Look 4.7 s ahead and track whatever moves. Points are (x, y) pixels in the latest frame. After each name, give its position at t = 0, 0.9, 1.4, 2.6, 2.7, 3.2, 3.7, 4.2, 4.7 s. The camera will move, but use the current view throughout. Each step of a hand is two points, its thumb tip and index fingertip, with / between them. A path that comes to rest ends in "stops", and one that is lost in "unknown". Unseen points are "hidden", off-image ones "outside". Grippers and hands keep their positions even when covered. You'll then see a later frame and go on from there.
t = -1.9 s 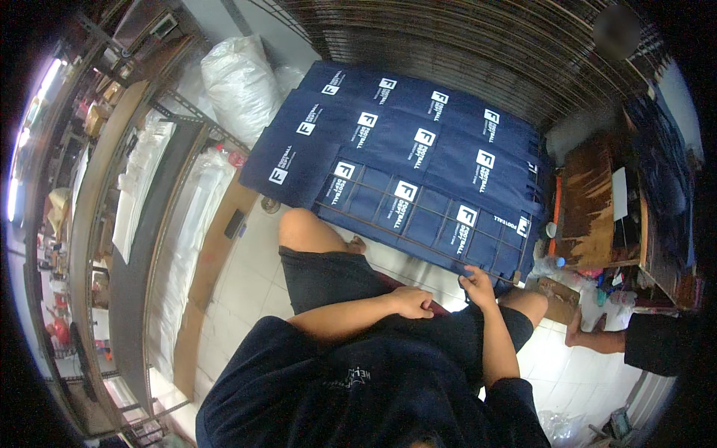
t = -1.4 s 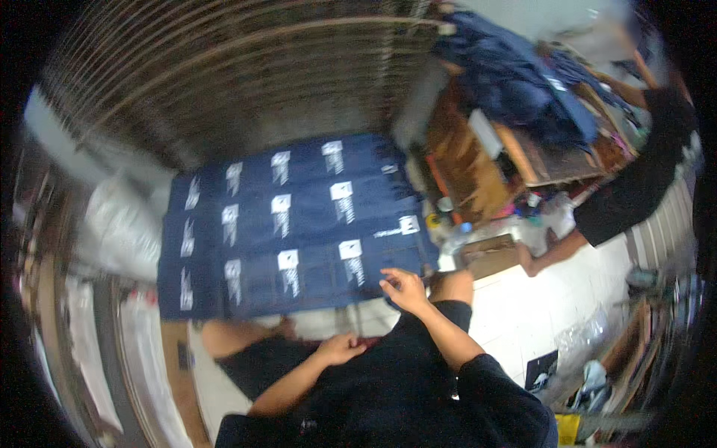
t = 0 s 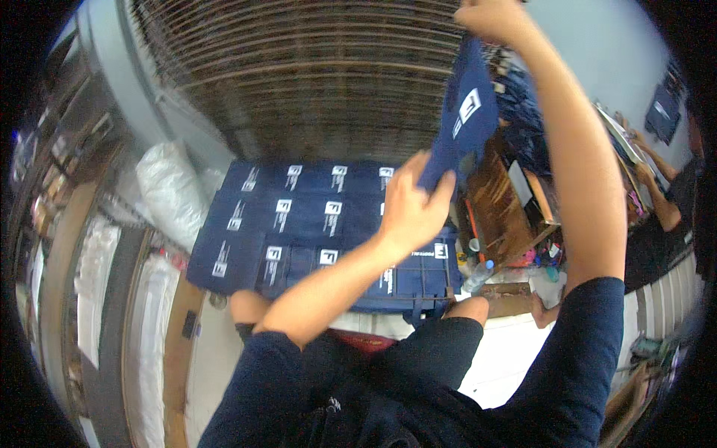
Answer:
navy tote bag with white logo: (465, 114) (315, 154) (290, 262) (292, 272) (291, 271) (287, 274) (283, 274) (271, 265) (271, 265)
left hand: (448, 176)/(443, 156) (232, 147)/(234, 135) (241, 274)/(238, 270) (248, 293)/(234, 289) (247, 292)/(234, 289) (244, 295)/(231, 290) (241, 293)/(229, 289) (232, 281)/(219, 276) (372, 357)/(366, 349)
right hand: (464, 19)/(473, 19) (399, 234)/(389, 232) (376, 236)/(379, 232) (364, 258)/(368, 256) (365, 259)/(371, 256) (363, 259)/(371, 257) (364, 268)/(372, 264) (389, 281)/(394, 276) (404, 297)/(405, 291)

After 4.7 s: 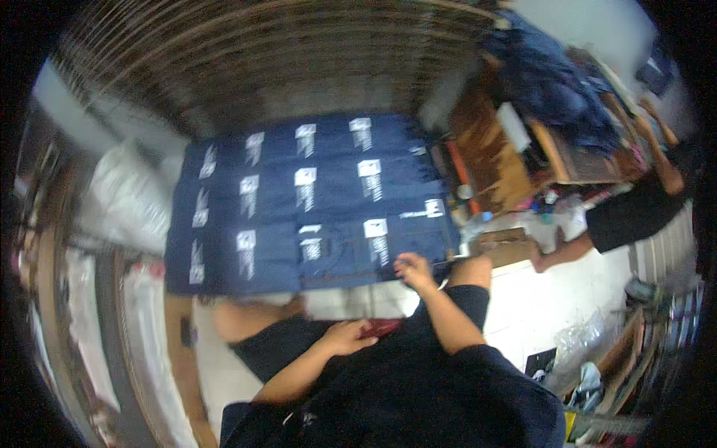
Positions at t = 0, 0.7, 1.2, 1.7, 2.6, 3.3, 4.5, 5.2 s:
navy tote bag with white logo: hidden (587, 80) (602, 117) (554, 83) (318, 214) (317, 247) stops
left hand: (378, 342)/(368, 331) (362, 325)/(348, 322) (475, 272)/(463, 235) (524, 108)/(515, 64) (259, 252)/(247, 230) (272, 275)/(269, 269) (266, 282)/(259, 274) (261, 282)/(253, 271)
right hand: (398, 265)/(398, 257) (609, 149)/(614, 142) (604, 95)/(601, 95) (590, 4)/outside (403, 223)/(401, 214) (396, 237)/(395, 235) (404, 251)/(420, 249) (607, 134)/(611, 132)

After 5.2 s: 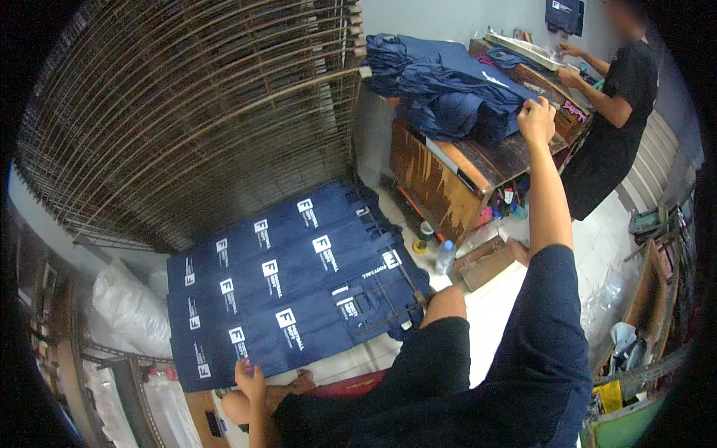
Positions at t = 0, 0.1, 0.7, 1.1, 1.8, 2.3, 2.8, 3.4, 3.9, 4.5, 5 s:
navy tote bag with white logo: (479, 74) (483, 74) (496, 95) (429, 137) (359, 243) (352, 298) (352, 307) (351, 307) (343, 307) stops
navy tote bag with white logo: hidden hidden hidden hidden hidden hidden hidden (518, 103) (518, 103) (518, 103) (553, 101)
left hand: (257, 368)/(247, 360) (254, 378)/(245, 370) (341, 317)/(320, 297) (428, 207)/(402, 186) (328, 202)/(327, 177) (318, 335)/(302, 323) (321, 345)/(314, 337) (318, 348)/(313, 340) (315, 347)/(305, 338) (314, 358)/(306, 349) (307, 345)/(298, 336)
right hand: (524, 111)/(528, 107) (528, 118)/(533, 111) (491, 86)/(491, 88) (378, 57)/(381, 60) (462, 271)/(405, 279) (415, 299)/(418, 293) (414, 303)/(416, 300) (411, 302)/(415, 298) (426, 280)/(433, 281) (549, 158)/(546, 164) (596, 120)/(597, 112)

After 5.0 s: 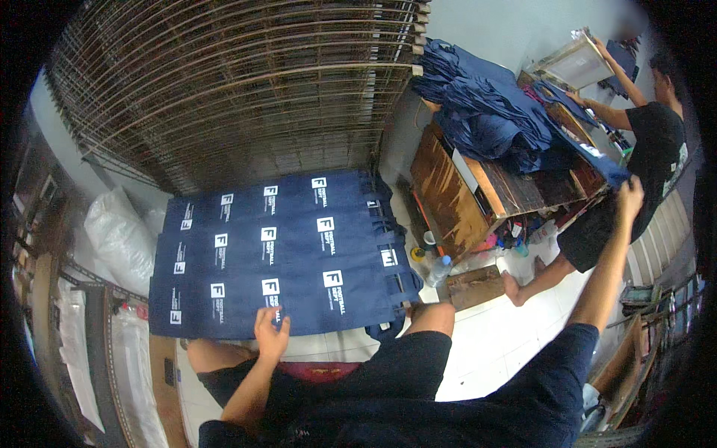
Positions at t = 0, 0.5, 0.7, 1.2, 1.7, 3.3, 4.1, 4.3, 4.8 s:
navy tote bag with white logo: (589, 151) (546, 193) (475, 247) (364, 286) (389, 231) (366, 207) (363, 198) stops
navy tote bag with white logo: hidden hidden hidden hidden hidden hidden hidden (559, 133) (493, 157)
left hand: (287, 317)/(281, 306) (420, 308)/(401, 224) (418, 364)/(415, 275) (340, 319)/(336, 285) (362, 272)/(357, 232) (324, 302)/(319, 286) (336, 335)/(331, 316) (337, 334)/(331, 315) (370, 300)/(385, 299)

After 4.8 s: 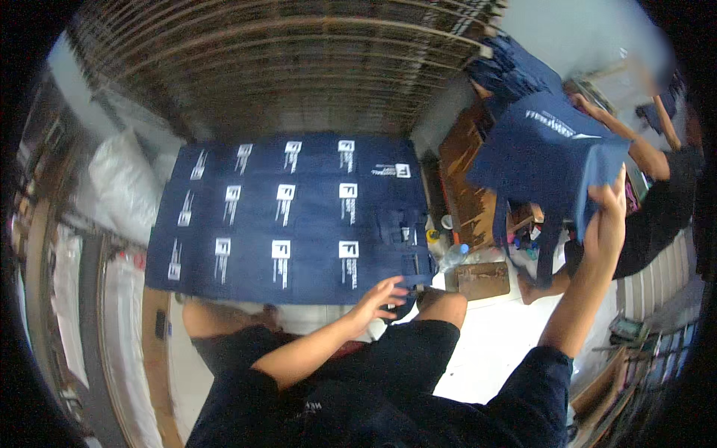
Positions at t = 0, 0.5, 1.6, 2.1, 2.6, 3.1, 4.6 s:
navy tote bag with white logo: (547, 157) (425, 256) (395, 235) stops
wire mesh drying rack shelf: hidden hidden hidden hidden hidden (291, 61) (291, 220)
left hand: (389, 280)/(401, 279) (339, 290)/(405, 296) (362, 273)/(359, 258) (356, 271)/(346, 250) (336, 269)/(319, 248) (332, 32)/(334, 1) (346, 314)/(334, 289)
right hand: (595, 185)/(607, 148) (490, 242)/(463, 188) (433, 264)/(438, 251) (433, 266)/(435, 254) (438, 262)/(445, 252) (469, 289)/(472, 286) (464, 280)/(466, 279)

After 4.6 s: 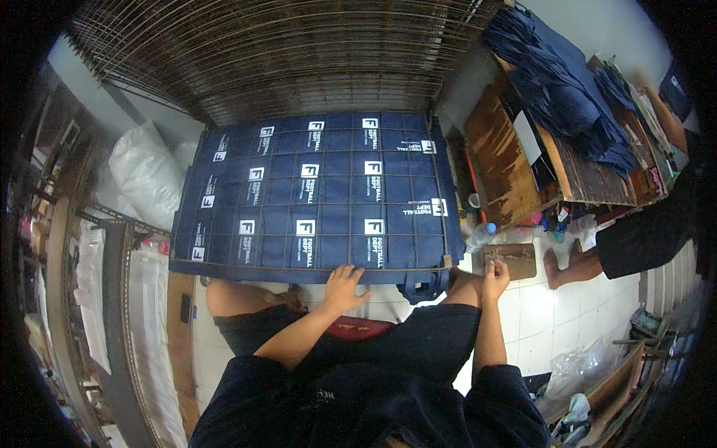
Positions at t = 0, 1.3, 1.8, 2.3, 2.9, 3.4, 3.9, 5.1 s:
navy tote bag with white logo: hidden hidden hidden (554, 52) (491, 101) (360, 198) (285, 204) (218, 149)
left hand: (371, 293)/(359, 268) (374, 335)/(370, 317) (366, 329)/(359, 312) (373, 326)/(363, 310) (484, 226)/(475, 186) (355, 251)/(339, 225) (260, 217)/(278, 216) (211, 195)/(204, 196)
right hand: (491, 262)/(492, 261) (540, 219)/(546, 211) (649, 144)/(637, 150) (586, 85)/(593, 74) (546, 103)/(550, 103) (367, 174)/(399, 178) (405, 257)/(378, 261) (246, 152)/(253, 140)

